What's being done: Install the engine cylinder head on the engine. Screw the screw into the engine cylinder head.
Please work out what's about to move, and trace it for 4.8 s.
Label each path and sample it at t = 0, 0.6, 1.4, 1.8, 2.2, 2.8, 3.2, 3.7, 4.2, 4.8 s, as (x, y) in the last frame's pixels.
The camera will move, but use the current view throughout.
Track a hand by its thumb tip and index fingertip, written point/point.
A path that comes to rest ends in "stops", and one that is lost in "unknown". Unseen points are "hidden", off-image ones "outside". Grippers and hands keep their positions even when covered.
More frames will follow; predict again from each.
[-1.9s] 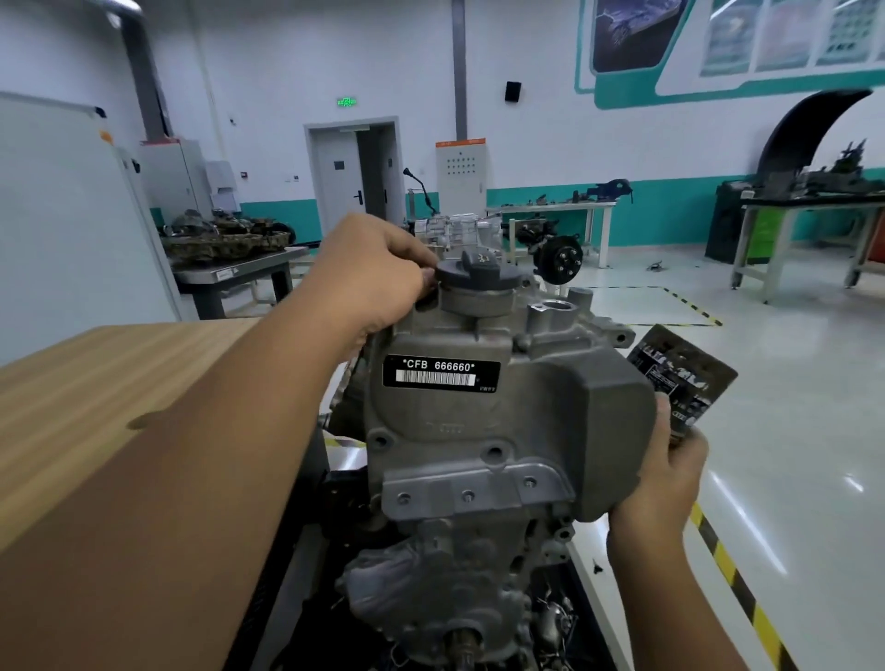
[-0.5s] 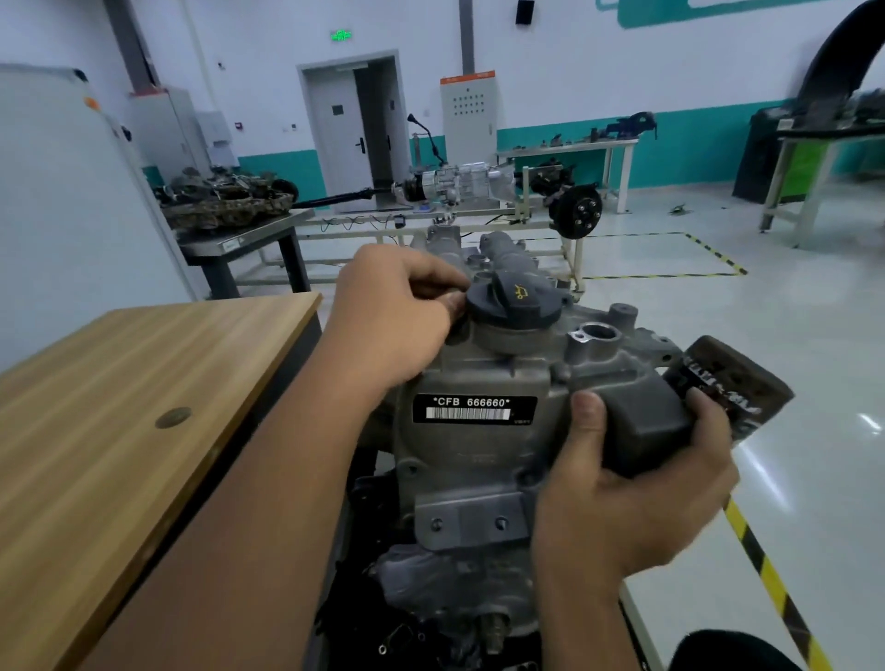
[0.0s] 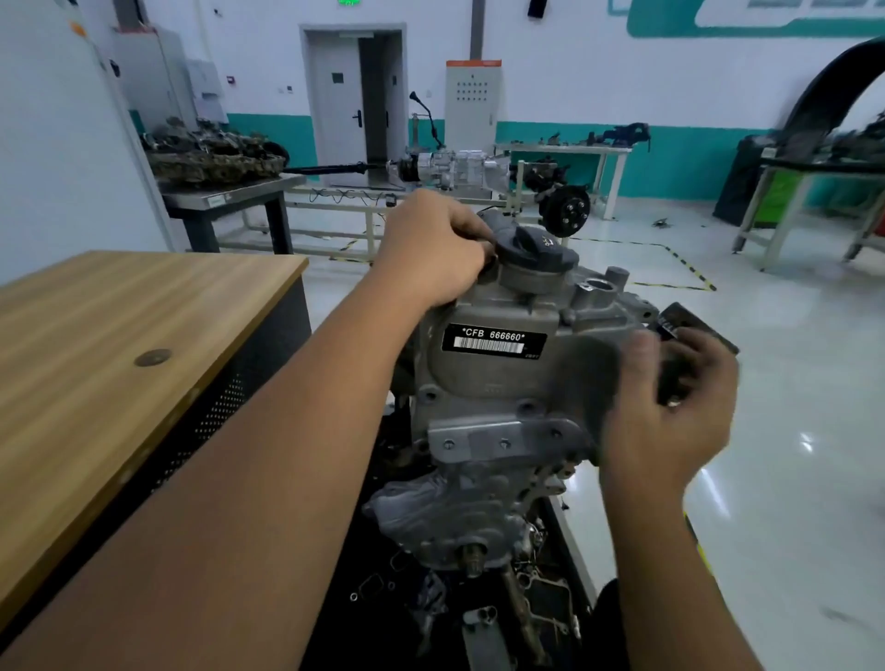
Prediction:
left hand: (482, 247)/(498, 235) (492, 247)/(512, 239) (406, 259)/(418, 243) (425, 260)/(438, 241) (418, 261)/(430, 247) (311, 227)/(326, 243) unknown
right hand: (649, 334)/(685, 328) (690, 314)/(697, 319) (638, 316)/(658, 331) (648, 315)/(658, 328) (479, 228)/(484, 258) (495, 261)/(490, 257) unknown

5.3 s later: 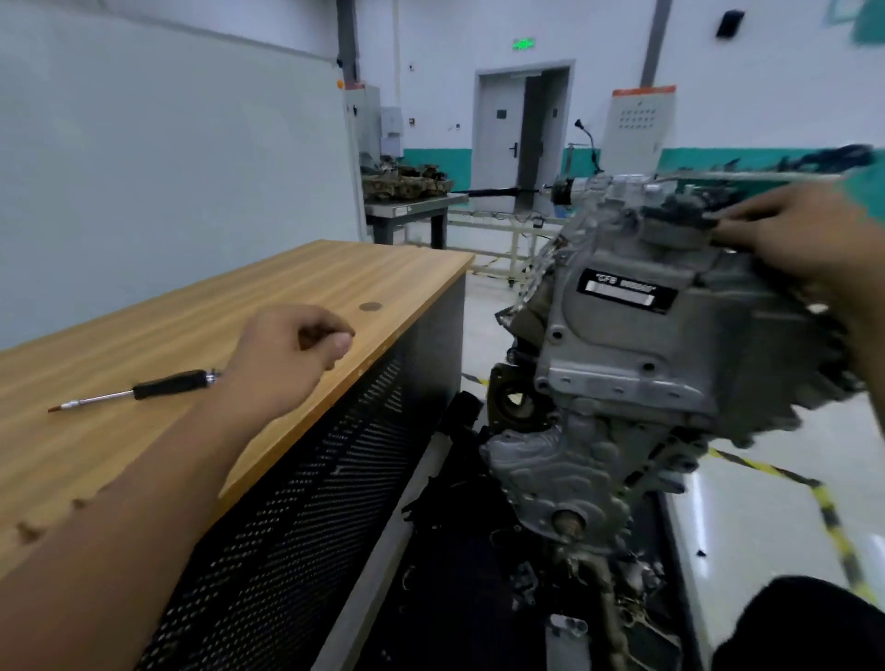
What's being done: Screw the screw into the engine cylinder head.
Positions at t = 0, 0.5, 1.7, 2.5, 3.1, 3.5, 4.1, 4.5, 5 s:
small metal screw: hidden (719, 217) (722, 226) hidden hidden hidden hidden (724, 244) (706, 235)

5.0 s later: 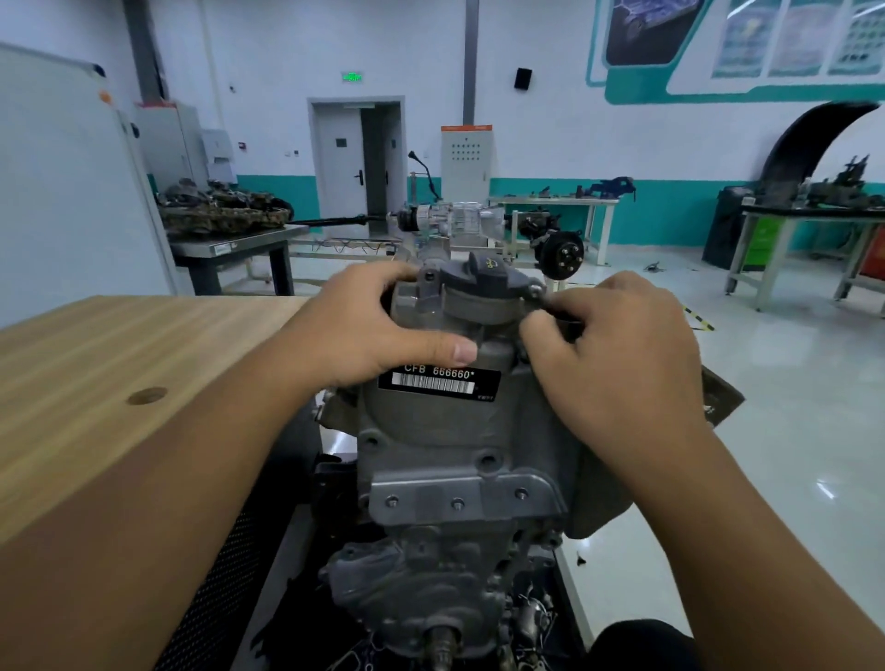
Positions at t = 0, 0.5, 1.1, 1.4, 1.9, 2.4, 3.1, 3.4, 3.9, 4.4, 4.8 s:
small metal screw: (536, 292) (535, 288) hidden hidden hidden hidden hidden hidden (539, 274) hidden hidden
left hand: (478, 356)/(449, 288) (471, 335)/(448, 296) (467, 337)/(443, 293) (475, 331)/(437, 282) (475, 330)/(437, 281) (475, 333)/(438, 280) (468, 337)/(440, 287) (469, 336)/(437, 286) (472, 334)/(447, 291) (484, 334)/(440, 279) (472, 340)/(432, 282)
right hand: (545, 300)/(536, 297) (534, 313)/(536, 282) (547, 287)/(566, 292) (548, 284)/(573, 283) (537, 280)/(556, 302) (533, 263)/(555, 300) (525, 266)/(542, 296) (525, 277)/(540, 298) (548, 259)/(549, 293) (526, 279)/(540, 299) (524, 274)/(539, 300)

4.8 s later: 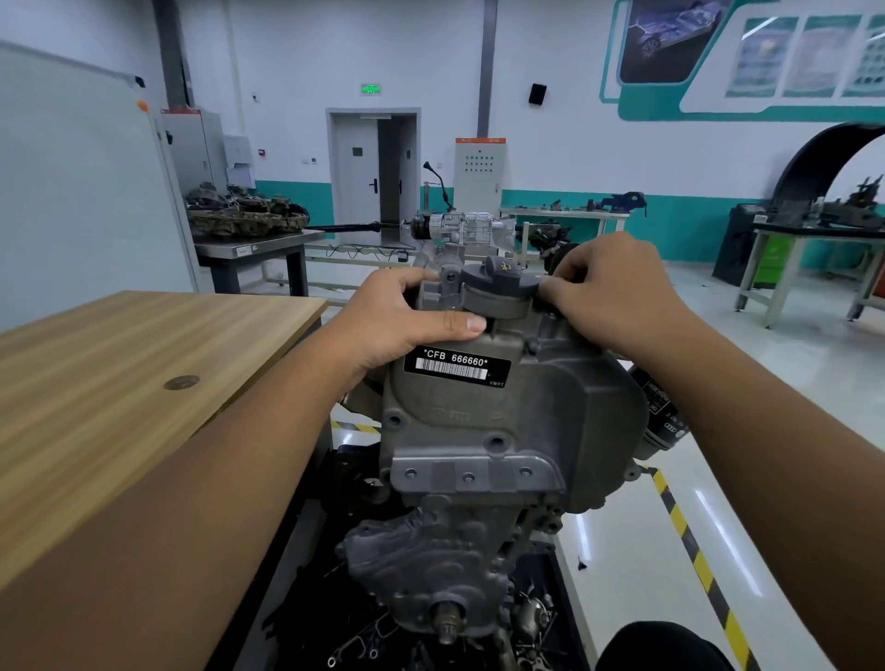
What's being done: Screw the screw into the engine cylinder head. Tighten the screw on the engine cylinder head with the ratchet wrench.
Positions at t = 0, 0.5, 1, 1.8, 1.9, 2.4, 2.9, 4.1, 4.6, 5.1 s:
ratchet wrench with red handle and black extension: hidden hidden outside (271, 400) (357, 392) (719, 418) (703, 384) (679, 373) stops
left hand: (487, 328)/(452, 281) (77, 350)/(70, 358) outside (291, 337)/(274, 356) (356, 319)/(349, 317) (524, 291)/(541, 276) (544, 262)/(547, 254) (555, 285)/(555, 277) (553, 286)/(551, 278) (552, 289)/(547, 279)
right hand: (534, 276)/(547, 299) (410, 321)/(412, 321) (2, 637)/outside (306, 384)/(266, 423) (383, 381)/(367, 416) (705, 422)/(719, 416) (673, 377)/(690, 375) (650, 365)/(678, 368) (652, 357)/(673, 368) (657, 353)/(679, 372)

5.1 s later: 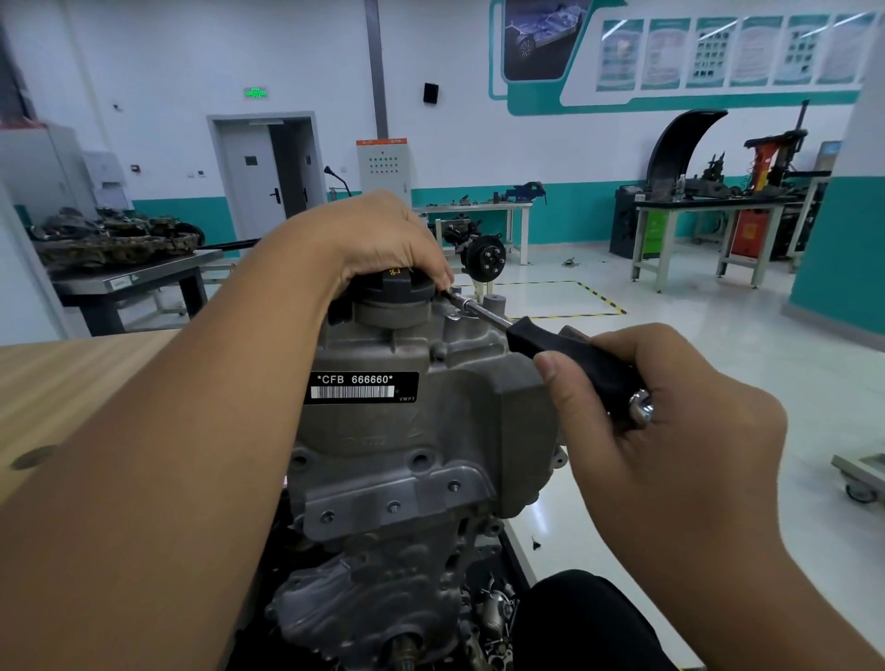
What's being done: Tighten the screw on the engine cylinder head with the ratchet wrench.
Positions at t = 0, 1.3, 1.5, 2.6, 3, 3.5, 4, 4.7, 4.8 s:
ratchet wrench with red handle and black extension: (581, 364) (524, 357) (525, 338) (541, 322) (543, 327) (518, 377) (571, 391) (525, 378) (522, 365)
left hand: (453, 289)/(447, 279) (501, 349)/(528, 310) (510, 330)/(529, 276) (507, 327)/(527, 272) (494, 324)/(512, 270) (500, 327)/(494, 301) (574, 344)/(550, 345) (526, 283)/(492, 336) (526, 278)/(483, 325)
right hand: (556, 348)/(581, 363) (537, 375)/(549, 392) (537, 327)/(571, 367) (541, 326)/(587, 423) (540, 430)/(571, 390) (585, 401)/(603, 434) (683, 296)/(663, 284) (641, 371)/(622, 377) (689, 276)/(678, 253)

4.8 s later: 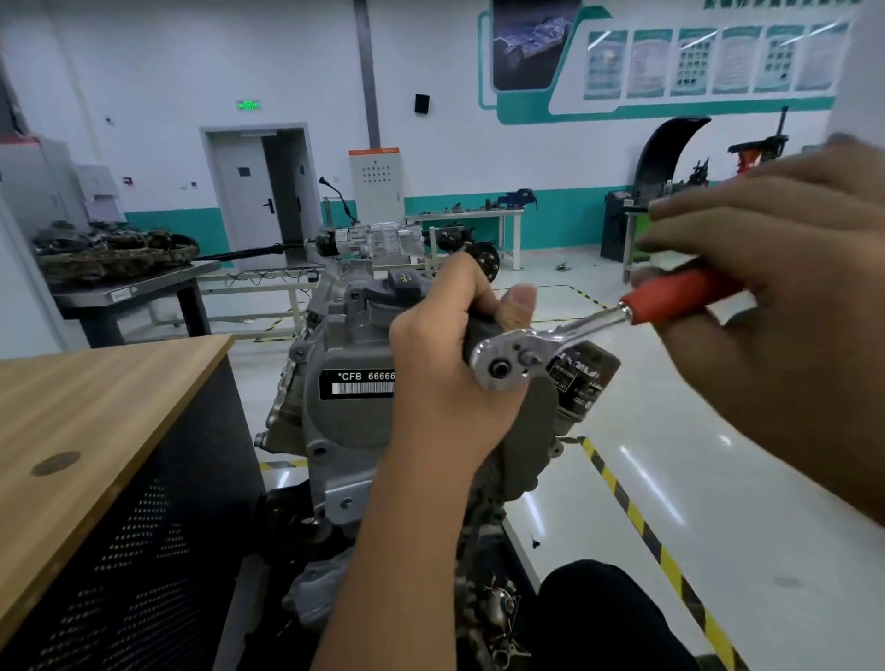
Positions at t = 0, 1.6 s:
right hand: (653, 277)/(647, 259) (472, 356)/(555, 336)

